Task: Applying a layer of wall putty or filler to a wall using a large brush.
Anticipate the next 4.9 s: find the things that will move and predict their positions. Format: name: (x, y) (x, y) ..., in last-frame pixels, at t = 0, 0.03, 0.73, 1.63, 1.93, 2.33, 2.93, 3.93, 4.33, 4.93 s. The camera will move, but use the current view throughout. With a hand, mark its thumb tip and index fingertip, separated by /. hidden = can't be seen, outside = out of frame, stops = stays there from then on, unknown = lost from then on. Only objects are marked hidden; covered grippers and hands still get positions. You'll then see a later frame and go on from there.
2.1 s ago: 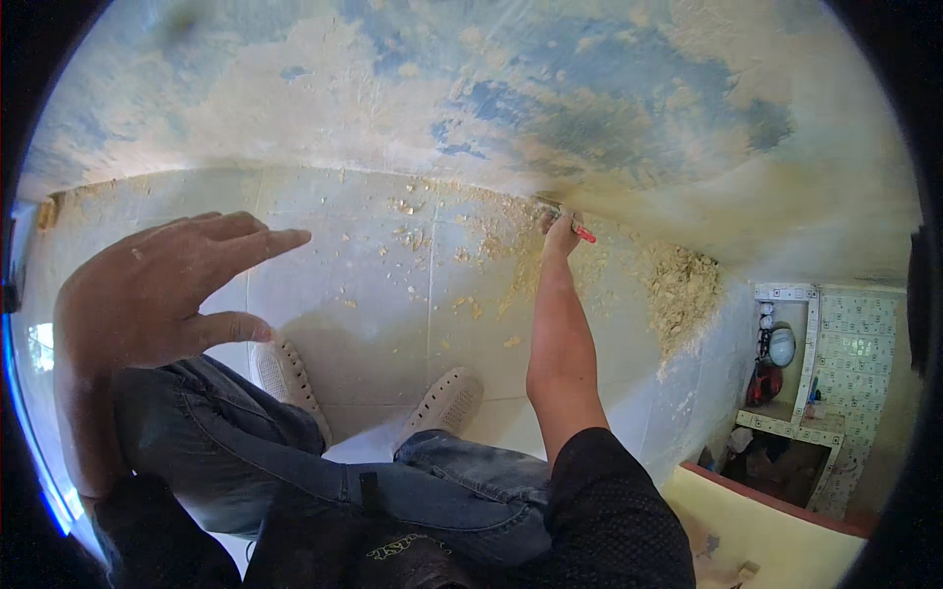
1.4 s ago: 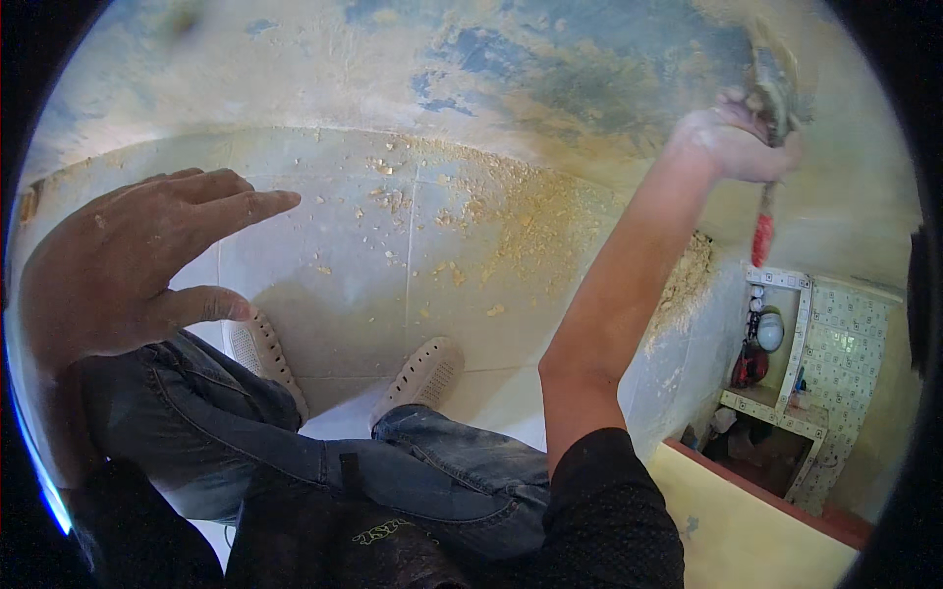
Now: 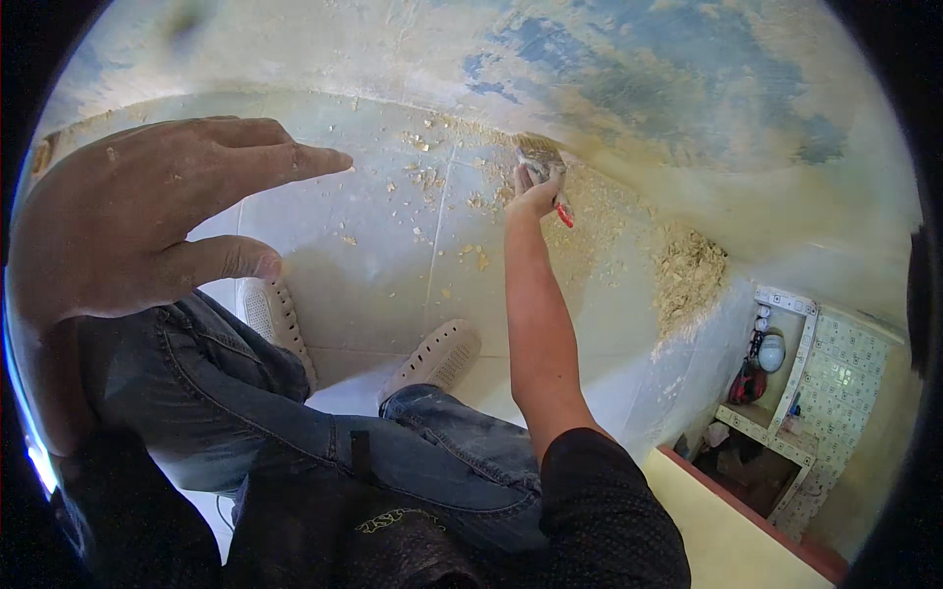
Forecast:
wide paint brush with red-tipped handle: (542, 169) (540, 168) (562, 159) (698, 89) (465, 43) (321, 189) (363, 92) (366, 101) (369, 98) (373, 86)
plastic bucket of yellow putty: hidden hidden hidden (63, 258) (63, 258) (63, 258) (63, 258) (70, 245) (80, 230) (159, 156)
left hand: (310, 272)/(322, 151) (305, 272)/(318, 156) (309, 274)/(346, 151) (373, 234)/(408, 145) (379, 176)/(417, 90) (159, 63)/(163, 82) (71, 265)/(91, 253) (69, 272)/(71, 280) (76, 257)/(76, 270) (119, 179)/(118, 196)
right hand: (562, 169)/(558, 174) (565, 172)/(560, 176) (579, 157)/(567, 169) (676, 83)/(680, 73) (454, 89)/(458, 67) (332, 187)/(336, 164) (370, 84)/(390, 69) (372, 96)/(385, 86) (375, 93)/(389, 81) (385, 81)/(397, 66)

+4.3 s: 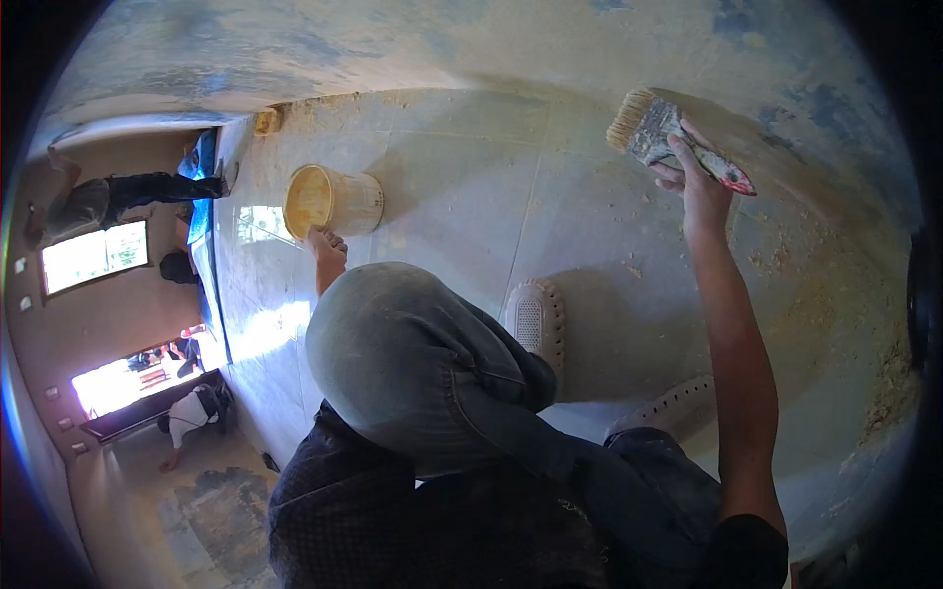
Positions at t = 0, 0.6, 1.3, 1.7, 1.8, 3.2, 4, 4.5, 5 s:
wide paint brush with red-tipped handle: (666, 138) (677, 132) (742, 344) (741, 305) (722, 279) (659, 251) (631, 199) (615, 204) (607, 212)
plastic bucket of yellow putty: (332, 203) (439, 160) (644, 303) (667, 265) (676, 262) (685, 265) (704, 277) (694, 267) (693, 268)
left hand: (321, 221)/(320, 232) (382, 167)/(381, 182) (543, 228)/(519, 232) (553, 198)/(533, 200) (564, 197)/(542, 197) (618, 187)/(632, 155) (633, 194)/(646, 162) (625, 177)/(642, 151) (617, 179)/(634, 155)
right hand: (675, 136)/(682, 121) (692, 131)/(696, 112) (750, 349)/(745, 326) (766, 304)/(751, 287) (740, 281)/(722, 267) (705, 273)/(692, 270) (632, 227)/(626, 221) (627, 230)/(620, 219) (625, 236)/(615, 226)

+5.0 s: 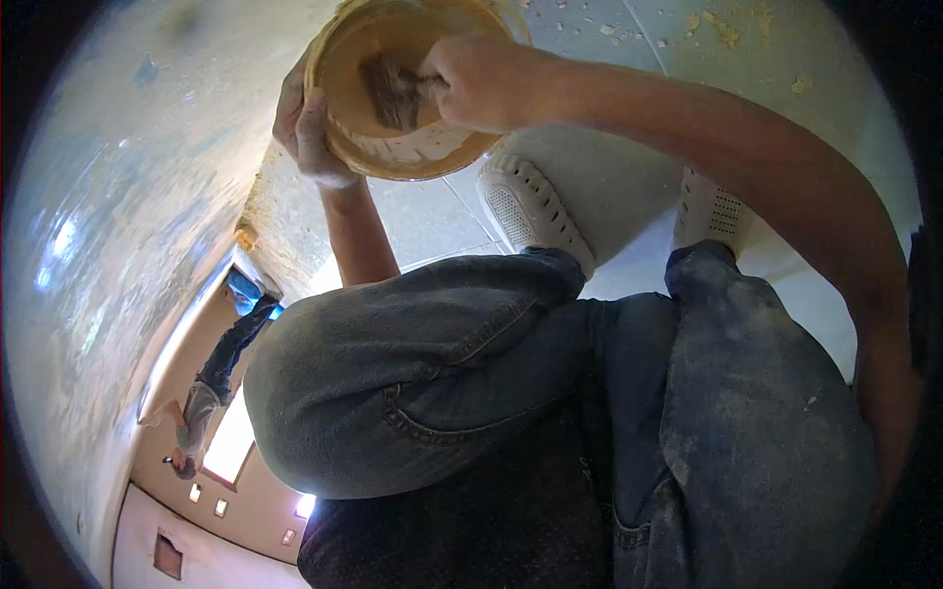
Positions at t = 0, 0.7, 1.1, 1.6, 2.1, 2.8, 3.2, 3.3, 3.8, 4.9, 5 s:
wide paint brush with red-tipped handle: (401, 88) (403, 105) (404, 95) (397, 81) (399, 60) (395, 52) (388, 90) (393, 100) (408, 88) (395, 61) (402, 62)
plastic bucket of yellow putty: (414, 85) (414, 81) (414, 83) (434, 91) (431, 86) (420, 90) (421, 91) (415, 91) (401, 96) (420, 89) (425, 93)
left hand: (312, 98)/(320, 46) (306, 90)/(330, 44) (311, 89)/(324, 43) (342, 94)/(338, 38) (317, 85)/(333, 35) (301, 96)/(322, 50) (309, 86)/(331, 39) (305, 89)/(328, 41) (296, 96)/(322, 49) (329, 81)/(338, 32) (325, 82)/(337, 34)
right hand: (440, 86)/(437, 81) (440, 107)/(438, 92) (446, 95)/(438, 73) (435, 71)/(442, 60) (433, 48)/(444, 52) (425, 57)/(436, 52) (435, 95)/(426, 78) (440, 101)/(430, 85) (462, 80)/(469, 70) (434, 48)/(444, 49) (436, 53)/(447, 52)

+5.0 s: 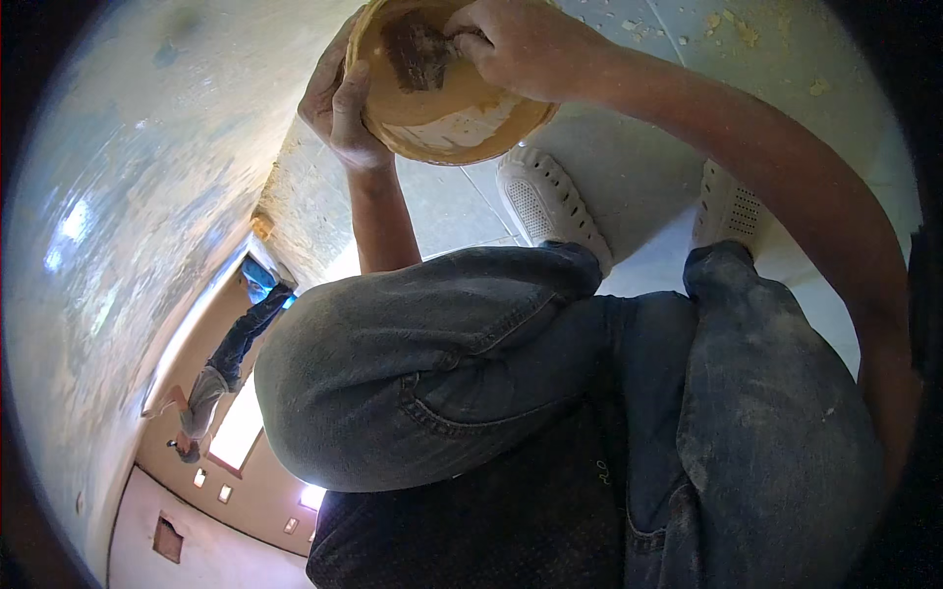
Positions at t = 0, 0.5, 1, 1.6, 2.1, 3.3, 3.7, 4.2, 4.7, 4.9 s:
wide paint brush with red-tipped handle: (424, 50) (493, 43) outside hidden hidden hidden hidden hidden hidden hidden
plastic bucket of yellow putty: (452, 74) (337, 64) (320, 83) (387, 103) stops
left hand: (347, 66)/(360, 21) (325, 64)/(333, 23) (305, 91)/(320, 37) (336, 151)/(349, 132) (475, 146)/(476, 165) (560, 155)/(543, 165) (559, 153)/(541, 163) (558, 151)/(543, 161) (564, 146)/(547, 155) (568, 150)/(547, 154)
right hand: (459, 42)/(469, 42) (630, 93)/(595, 62) (723, 28)/outside unknown

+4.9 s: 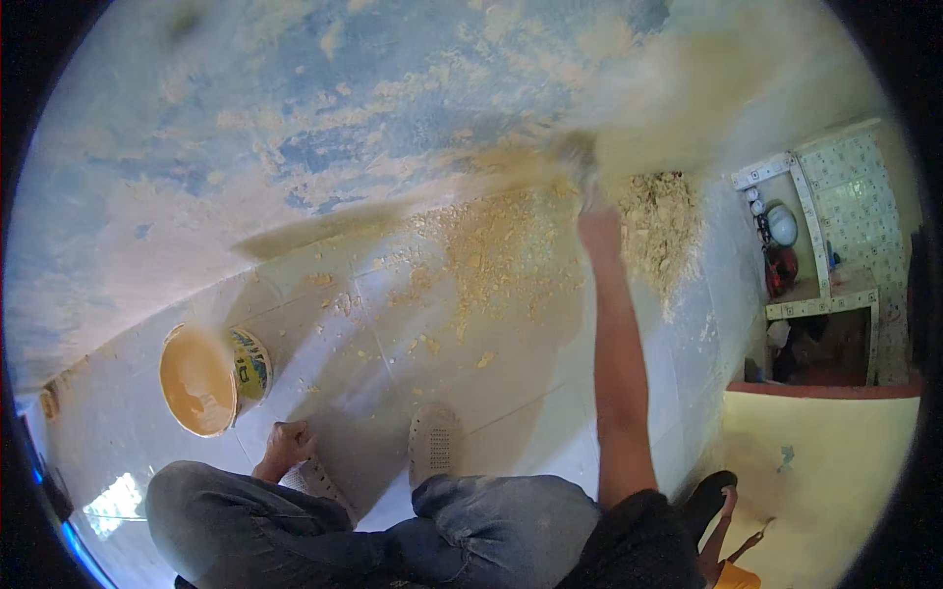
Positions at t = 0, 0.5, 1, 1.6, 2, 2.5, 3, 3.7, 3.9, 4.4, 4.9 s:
wide paint brush with red-tipped handle: (582, 162) (793, 71) (516, 233) (639, 87) (543, 192) (661, 77) (505, 218) (661, 122) (620, 123) (465, 229) (409, 271)
left hand: (315, 437)/(300, 439) (314, 438)/(298, 440) (315, 439)/(296, 441) (316, 438)/(301, 444) (310, 442)/(298, 448) (312, 449)/(299, 452) (312, 450)/(300, 450) (325, 429)/(318, 432) (310, 436)/(305, 441) (284, 477)/(285, 478) (282, 469)/(287, 466)
right hand: (592, 192)/(595, 188) (746, 112)/(754, 101) (536, 245)/(541, 253) (635, 135)/(646, 139) (551, 222)/(559, 215) (652, 127)/(668, 116) (520, 245)/(528, 232) (626, 179)/(624, 180) (582, 155)/(583, 165) (460, 268)/(463, 263) (421, 308)/(421, 300)

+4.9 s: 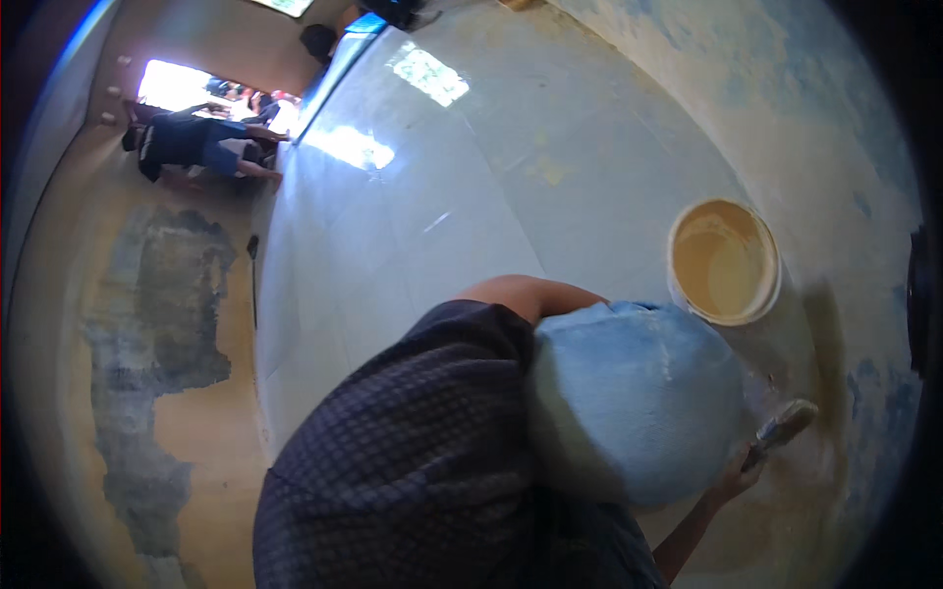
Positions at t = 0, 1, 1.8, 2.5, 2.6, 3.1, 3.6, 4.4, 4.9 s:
wide paint brush with red-tipped handle: (778, 430) (772, 436) (766, 424) (767, 429) (772, 433) (801, 491) (809, 502) (801, 511) (787, 438)
left hand: (615, 333)/(614, 334) (817, 200)/(841, 310) (803, 312)/(841, 295) (749, 383)/(770, 367) (736, 388)/(758, 378) (625, 382)/(622, 378) (629, 377)/(621, 375) (613, 389)/(624, 394) (633, 371)/(612, 361)
right hand: (748, 446)/(753, 443) (738, 438)/(735, 442) (733, 431)/(731, 435) (737, 432)/(735, 434) (742, 436)/(740, 438) (776, 497)/(775, 501) (791, 511)/(789, 519) (781, 511)/(780, 513) (758, 451)/(761, 450)

